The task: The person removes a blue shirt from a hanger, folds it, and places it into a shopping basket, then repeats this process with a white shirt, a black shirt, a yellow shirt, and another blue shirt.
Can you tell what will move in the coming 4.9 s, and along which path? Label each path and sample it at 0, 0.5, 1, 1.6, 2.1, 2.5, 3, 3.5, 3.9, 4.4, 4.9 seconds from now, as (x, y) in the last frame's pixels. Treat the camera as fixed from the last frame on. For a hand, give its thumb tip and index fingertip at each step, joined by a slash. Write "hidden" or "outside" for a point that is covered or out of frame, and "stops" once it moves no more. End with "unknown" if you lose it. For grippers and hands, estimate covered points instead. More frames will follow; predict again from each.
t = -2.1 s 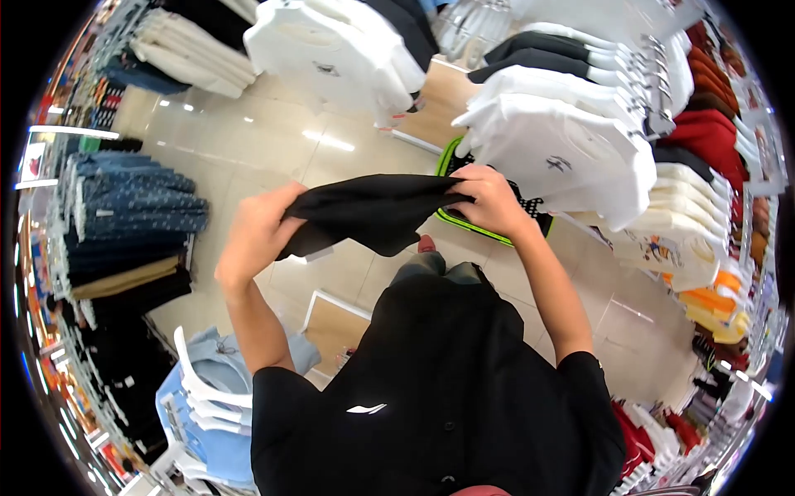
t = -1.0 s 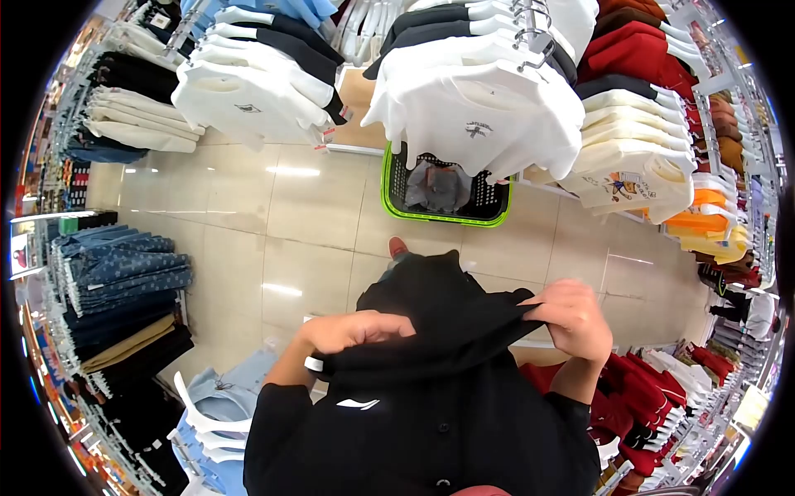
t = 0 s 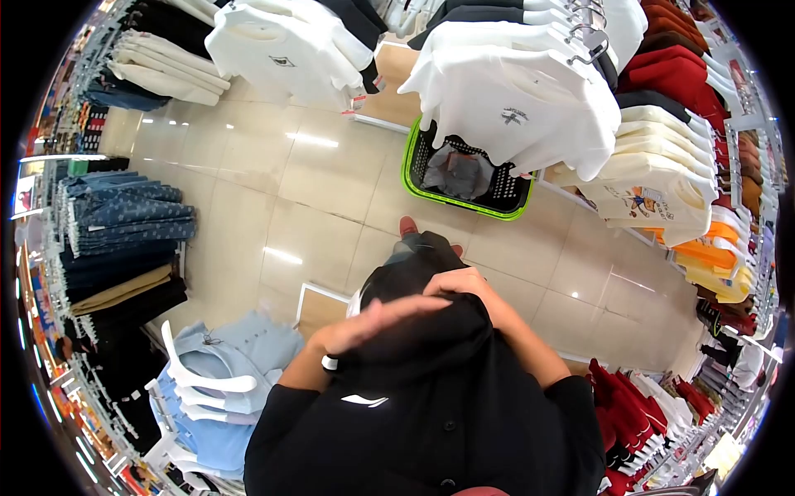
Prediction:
black shirt: (420, 316) (414, 283) (458, 251) (465, 253) (458, 263) (454, 250) (441, 256) (434, 257) (433, 262) (445, 250) (474, 222)
left hand: (380, 300)/(444, 306) (373, 236)/(409, 257) (352, 207)/(387, 216) (442, 264)/(435, 216) (410, 291)/(431, 243) (395, 266)/(403, 253) (397, 219)/(427, 225) (401, 264)/(403, 251) (404, 277)/(404, 251) (400, 264)/(410, 232) (429, 215)/(429, 203)
right hand: (437, 310)/(431, 299) (481, 299)/(445, 273) (480, 273)/(476, 249) (482, 277)/(486, 257) (496, 299)/(489, 266) (501, 274)/(498, 258) (493, 223)/(457, 228) (465, 264)/(464, 244) (459, 273)/(462, 245) (473, 269)/(476, 243) (507, 239)/(516, 223)

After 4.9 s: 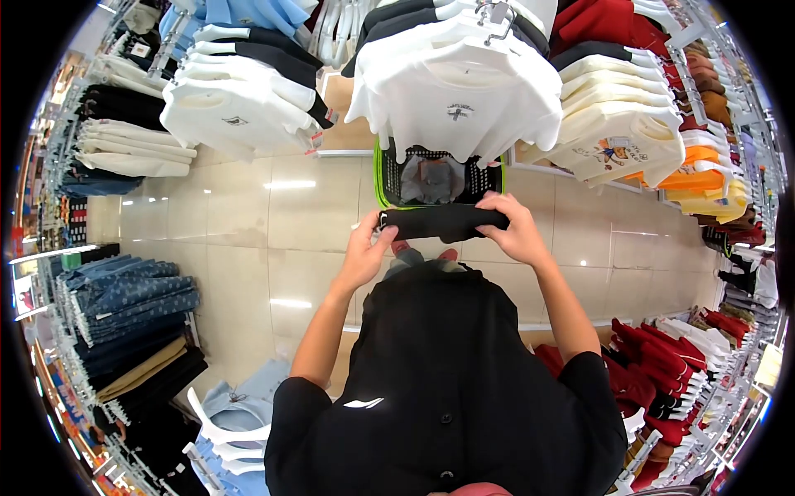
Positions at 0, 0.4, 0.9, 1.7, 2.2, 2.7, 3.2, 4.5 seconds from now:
black shirt: (441, 223) (451, 230) (447, 232) (452, 255) (462, 266) (503, 276) (544, 283) (427, 180)
left hand: (396, 229)/(393, 217) (399, 204)/(406, 199) (416, 238)/(407, 220) (419, 248)/(425, 253) (429, 252)/(437, 256) (510, 287)/(520, 229) (533, 294)/(536, 271) (430, 166)/(422, 169)
right hand: (477, 229)/(482, 213) (512, 177)/(479, 183) (479, 230)/(468, 215) (482, 284)/(479, 234) (512, 269)/(507, 254) (530, 291)/(523, 275) (556, 289)/(545, 259) (461, 271)/(456, 267)

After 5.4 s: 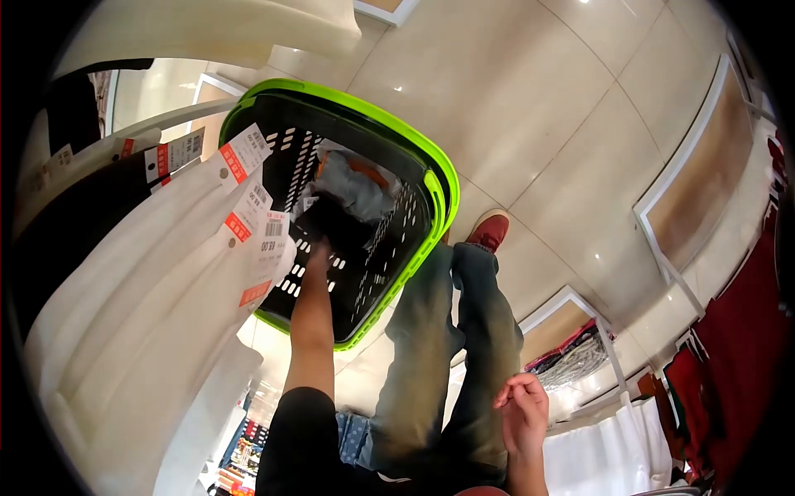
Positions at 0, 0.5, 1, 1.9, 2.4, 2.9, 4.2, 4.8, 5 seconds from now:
left hand: (324, 232)/(324, 239) (327, 283)/(328, 285) (456, 443)/(447, 428) unknown
right hand: (519, 387)/(511, 383) (527, 464)/(520, 458) (585, 426)/(586, 421) (618, 417)/(612, 409) (696, 359)/(690, 360) (781, 236)/(774, 240) unknown

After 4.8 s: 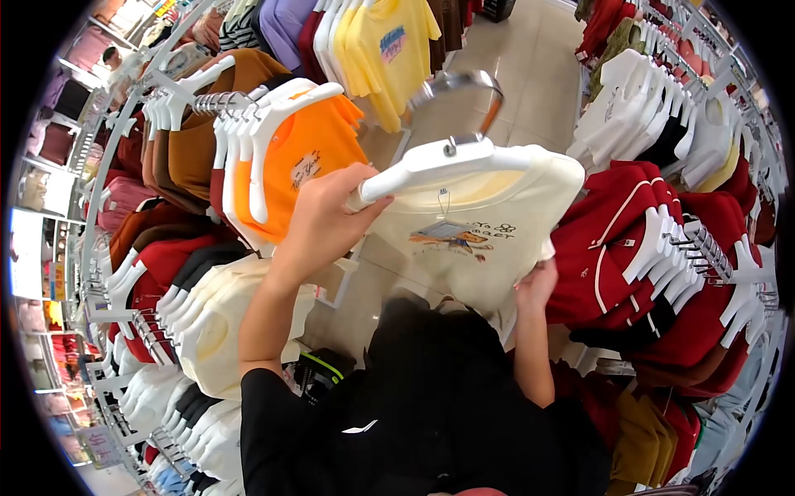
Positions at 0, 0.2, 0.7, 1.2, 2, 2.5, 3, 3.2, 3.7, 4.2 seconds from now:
pale yellow cat-print T-shirt on a white hanger: (460, 223) (475, 192) (485, 142) (498, 94) (476, 42) (455, 81) (427, 138) (395, 107) (405, 167) (415, 180)
left hand: (388, 200)/(379, 184) (411, 179)/(408, 163) (454, 85)/(451, 72) (435, 27)/(434, 16) outside (405, 2)/(401, 11) (355, 27)/(356, 43) (352, 24)/(354, 40) (347, 18)/(350, 37) outside/(352, 20)
right hand: (544, 244)/(538, 231) (556, 245)/(557, 241) (488, 145)/(511, 127) (493, 93)/(485, 97) (525, 17)/outside (560, 44)/(527, 40) (501, 73)/(454, 52) (458, 58)/(432, 19) (488, 117)/(477, 122) (502, 96)/(491, 108)

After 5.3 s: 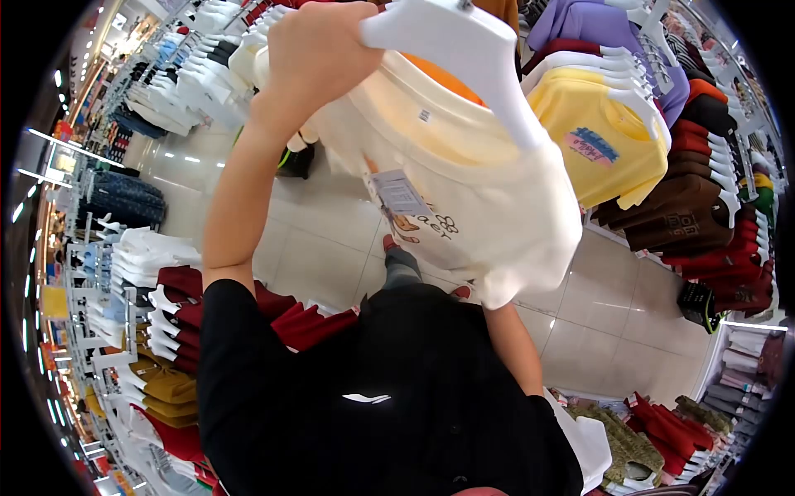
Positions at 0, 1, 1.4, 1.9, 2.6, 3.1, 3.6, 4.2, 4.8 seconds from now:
pale yellow cat-print T-shirt on a white hanger: (441, 192) (386, 153) (356, 152) (311, 167) (275, 164) (271, 143) (249, 97) (257, 71) (250, 74)
left hand: (376, 32)/(372, 20) (281, 40)/(273, 33) (239, 76)/(239, 74) (263, 121)/(251, 136) (247, 137)/(240, 143) (241, 143)/(219, 135) (298, 244)/(301, 251) (265, 186)/(268, 191) (251, 192)/(254, 197)
right hand: (453, 235)/(441, 220) (434, 272)/(432, 260) (436, 264)/(434, 262) (380, 121)/(383, 116) (269, 149)/(275, 141) (260, 119)/(263, 115) (251, 73)/(255, 69) (252, 53)/(259, 49) (257, 54)/(261, 47)

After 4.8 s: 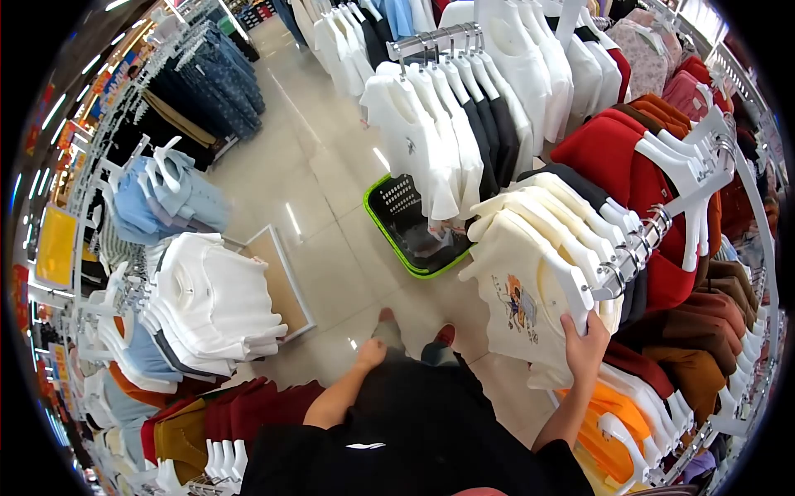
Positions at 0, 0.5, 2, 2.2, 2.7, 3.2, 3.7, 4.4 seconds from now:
pale yellow cat-print T-shirt on a white hanger: (524, 298) (522, 291) (493, 260) stops
left hand: (385, 344)/(383, 345) (384, 326)/(385, 327) (305, 305)/(306, 311) (295, 292)/(297, 299) (281, 238)/(281, 242) (293, 171)/(293, 175) (300, 143)/(301, 147) (308, 70)/(307, 74)
right hand: (566, 319)/(579, 309) (580, 347)/(601, 346) (413, 308)/(417, 306) (387, 261)/(389, 265) (362, 202)/(362, 205) (376, 247)/(373, 252) (347, 183)/(349, 189) (333, 175)/(332, 181)

